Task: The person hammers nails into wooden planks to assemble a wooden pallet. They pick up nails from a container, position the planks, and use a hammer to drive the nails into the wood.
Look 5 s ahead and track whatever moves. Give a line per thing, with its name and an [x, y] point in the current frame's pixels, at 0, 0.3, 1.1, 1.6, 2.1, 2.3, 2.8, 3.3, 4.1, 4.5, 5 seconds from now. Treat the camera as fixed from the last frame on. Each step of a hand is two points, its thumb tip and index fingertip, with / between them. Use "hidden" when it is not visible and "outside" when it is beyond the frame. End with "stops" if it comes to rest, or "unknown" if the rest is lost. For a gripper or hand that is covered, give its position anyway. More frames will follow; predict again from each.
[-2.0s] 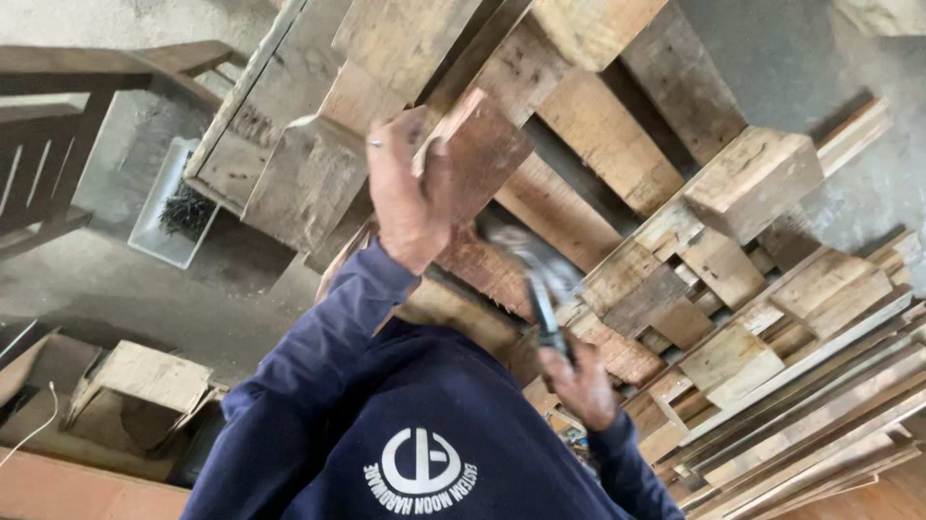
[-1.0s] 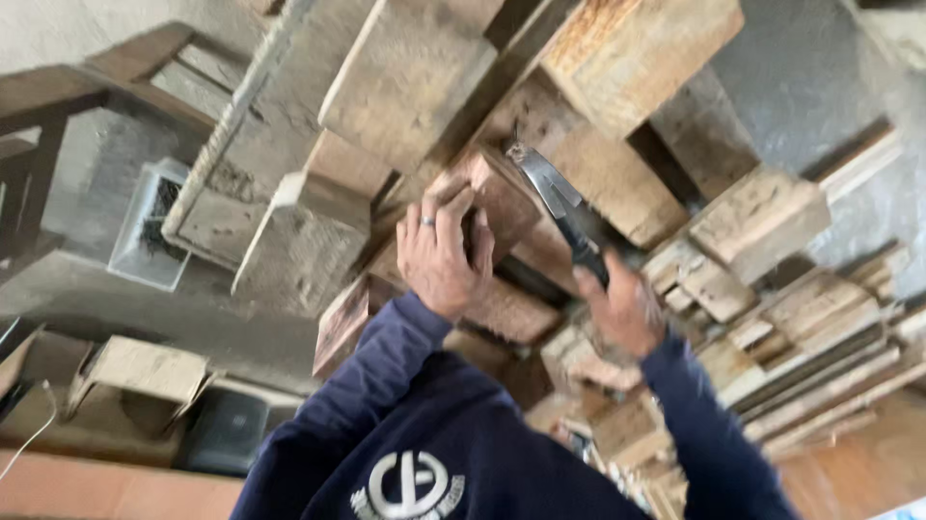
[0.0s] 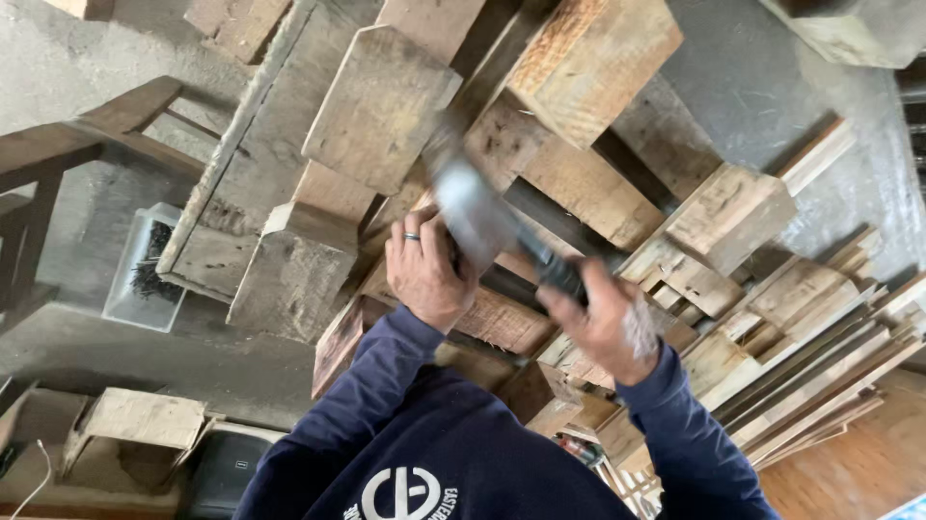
black-handled claw hammer: [514, 234] [570, 201] [527, 318] [527, 313] [523, 259] [523, 290] [543, 274] [536, 248] [558, 199] [593, 204] [604, 214]
left hand: [458, 241]/[443, 211] [471, 231]/[454, 207] [469, 232]/[450, 206] [462, 235]/[443, 210] [474, 239]/[444, 213] [445, 232]/[443, 204] [464, 221]/[452, 211] [464, 220]/[453, 212] [470, 221]/[451, 211] [462, 225]/[451, 220] [461, 227]/[450, 219]
right hand: [554, 287]/[576, 274] [579, 238]/[587, 244] [561, 315]/[579, 285] [566, 322]/[580, 299] [554, 307]/[572, 284] [562, 286]/[576, 266] [566, 273]/[577, 256] [563, 283]/[574, 271] [576, 251]/[582, 250] [598, 273]/[588, 269] [603, 277]/[600, 274]

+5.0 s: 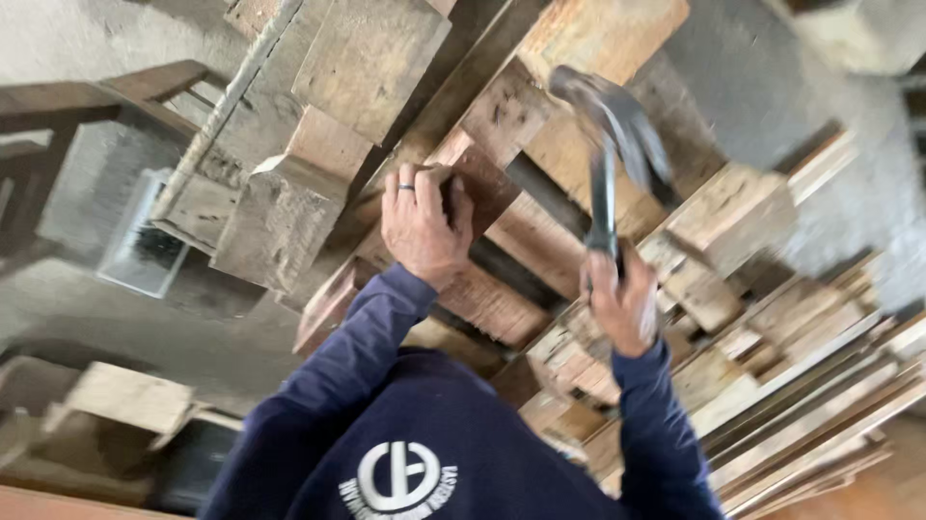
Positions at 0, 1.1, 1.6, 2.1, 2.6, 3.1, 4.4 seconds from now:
black-handled claw hammer: [602, 188] [615, 188] [530, 168] [513, 307] [551, 363] [569, 385] [537, 308]
wooden pallet with blocks: [637, 253] [637, 253] [637, 253] [637, 253] [637, 253] [637, 253] [577, 296]
left hand: [456, 179]/[445, 168] [459, 177]/[448, 170] [473, 195]/[456, 178] [444, 418]/[445, 405] [553, 482]/[572, 456] [588, 519]/[598, 506] [497, 218]/[496, 146]
right hand: [598, 249]/[595, 252] [594, 261]/[587, 262] [526, 269]/[531, 276] [512, 452]/[515, 436] [548, 484]/[546, 475] [577, 501]/[582, 486] [527, 391]/[590, 401]

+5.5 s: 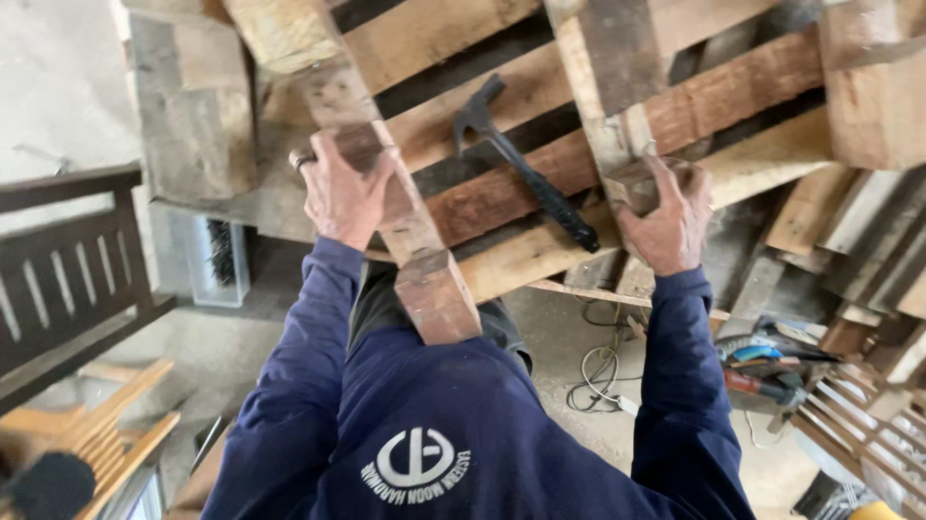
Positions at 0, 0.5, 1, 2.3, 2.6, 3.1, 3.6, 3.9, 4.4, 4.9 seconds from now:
wooden pallet with blocks: [579, 94] [546, 142] [506, 201] [508, 147] [501, 142] [531, 115] [514, 114] [472, 151] [456, 183] [466, 184]
right hand: [621, 206]/[653, 154] [435, 309]/[470, 278] [483, 347]/[497, 331] [670, 331]/[655, 336] [665, 319]/[652, 318] [665, 318]/[643, 314] [624, 313]/[615, 304] [612, 316]/[610, 311] [635, 332]/[624, 317] [667, 274]/[656, 258]

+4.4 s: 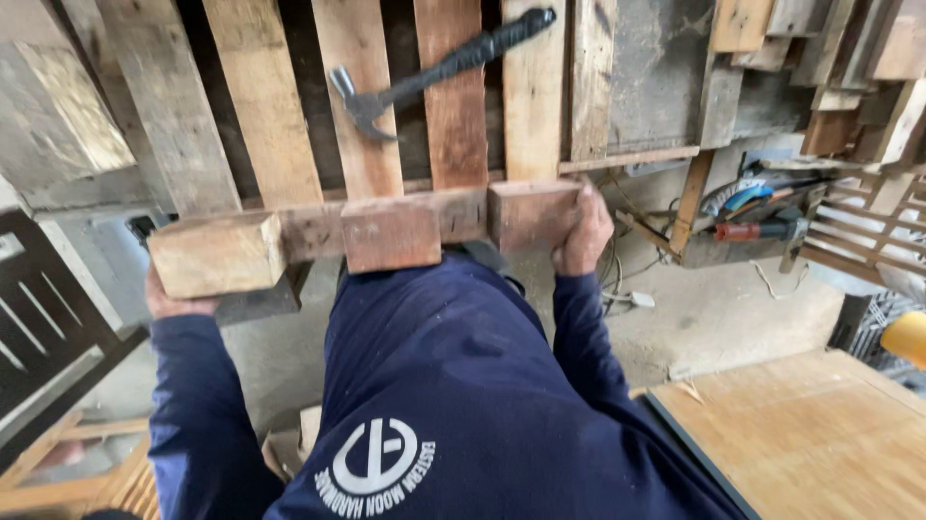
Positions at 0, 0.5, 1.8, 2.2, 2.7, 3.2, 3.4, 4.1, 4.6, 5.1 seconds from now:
wooden pallet with blocks: [354, 94] [369, 95] outside stops
pinkish plank with dark bands: hidden hidden [893, 54] [893, 54] outside outside outside outside outside outside
wide yellowish knotted plank: hidden hidden [899, 98] [899, 98] [899, 98] [899, 98] [899, 98] [899, 98] [899, 98] [916, 52]
left hand: [149, 244]/[178, 218] [124, 195]/[146, 168] [728, 124]/[716, 104] [748, 11]/outside [814, 58]/[802, 17] outside outside outside outside outside
right hand: [589, 182]/[575, 172] [604, 103]/[590, 92] [766, 77]/[785, 60] [840, 72]/[853, 61] [853, 41]/[915, 22] outside outside outside outside outside

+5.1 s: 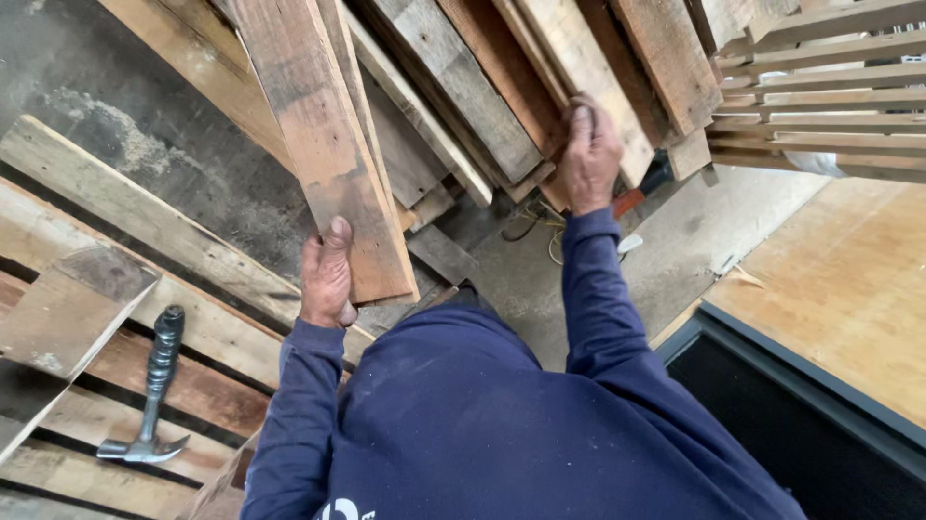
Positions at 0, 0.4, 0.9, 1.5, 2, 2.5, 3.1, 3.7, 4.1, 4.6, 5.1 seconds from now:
pinkish plank with dark bands: [318, 130] [321, 115] [273, 188] [329, 299] [339, 364] [304, 399] outside outside outside outside hidden
pale plank with small holes: [362, 130] [371, 120] [294, 175] [346, 304] [358, 374] [331, 397] outside outside outside [89, 491] outside
orange plank with a split: hidden [532, 3] [412, 40] [348, 237] [361, 314] [346, 313] [187, 459] outside outside stops
wide yellowish knotted plank: [586, 72] [652, 21] [635, 21] [635, 21] [635, 21] [635, 21] [635, 21] hidden hidden hidden hidden
left hand: [337, 215]/[355, 199] [342, 216]/[361, 197] [313, 306]/[357, 288] [339, 332]/[387, 321] [350, 415]/[329, 333] [329, 461]/[345, 380] outside outside outside outside outside
right hand: [585, 107]/[577, 97] [563, 64]/[588, 32] [484, 185]/[489, 153] [372, 337]/[364, 297] [372, 391]/[352, 348] [372, 368]/[341, 348] [210, 519]/[204, 474] outside outside [88, 516]/[90, 474] [248, 449]/[252, 418]

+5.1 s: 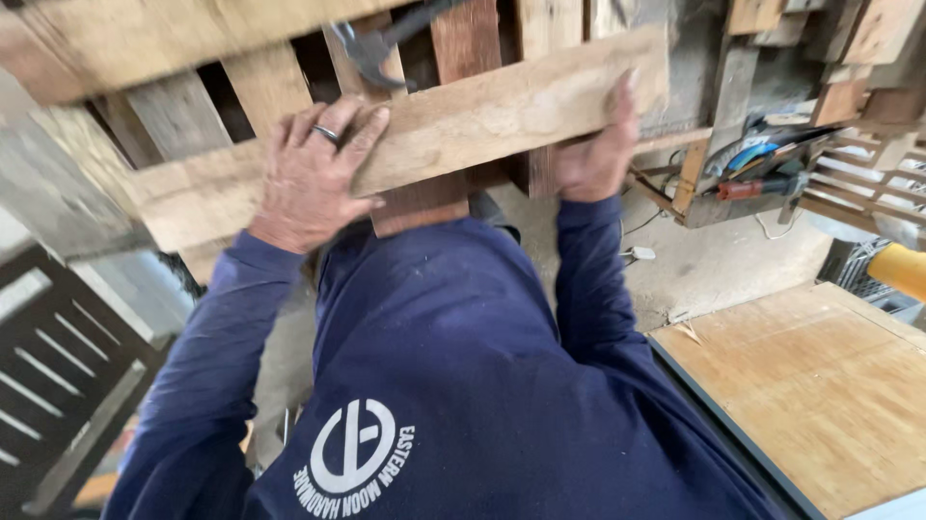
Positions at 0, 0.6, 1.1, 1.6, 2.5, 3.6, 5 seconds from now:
pale plank with small holes: [412, 137] [421, 204] [422, 185] [375, 206] [375, 206] hidden hidden
orange plank with a split: [188, 32] [188, 32] [188, 32] hidden hidden [403, 199] [405, 209]
left hand: [382, 211]/[381, 113] [409, 256]/[393, 173] [355, 226]/[316, 172] [235, 285]/[179, 259] [210, 274]/[156, 259] [183, 209]/[172, 211] [195, 272]/[185, 259]
right hand: [626, 86]/[604, 72] [622, 169]/[625, 144] [618, 150]/[626, 126] [623, 155]/[624, 161] [618, 165]/[620, 151] [611, 137]/[626, 125] [608, 176]/[610, 162]

